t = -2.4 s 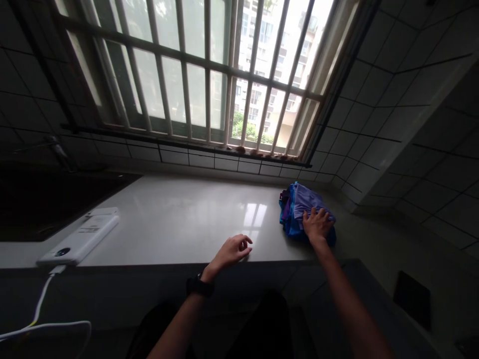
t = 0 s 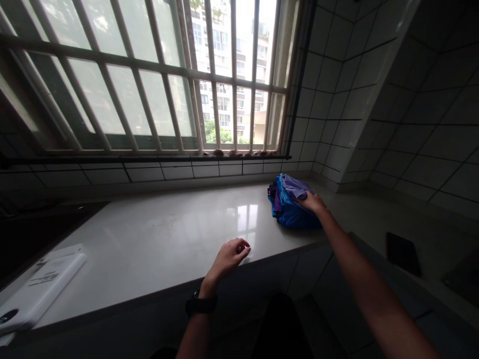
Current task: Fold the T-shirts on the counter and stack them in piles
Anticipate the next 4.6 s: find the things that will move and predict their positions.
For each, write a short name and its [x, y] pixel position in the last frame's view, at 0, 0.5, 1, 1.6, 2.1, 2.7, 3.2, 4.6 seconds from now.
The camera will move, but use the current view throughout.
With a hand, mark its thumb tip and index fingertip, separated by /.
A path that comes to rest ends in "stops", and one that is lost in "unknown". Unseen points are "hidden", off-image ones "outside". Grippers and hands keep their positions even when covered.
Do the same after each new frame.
lavender T-shirt: [296, 188] [292, 178] [262, 194] [242, 226] stops
bright blue T-shirt: [296, 211] [296, 211] [296, 211] [296, 201] [299, 199] [292, 171] [247, 228] [251, 233]
stack of folded dark purple T-shirts: [275, 200] [275, 200] [275, 200] [275, 200] [275, 200] [275, 200] [275, 200] [289, 202]
right hand: [294, 197]/[304, 190] [292, 165]/[292, 167] [266, 163]/[269, 162] [293, 196]/[304, 189] [302, 193]/[309, 190] [295, 151]/[300, 150] [253, 218]/[255, 213] [282, 201]/[292, 200]

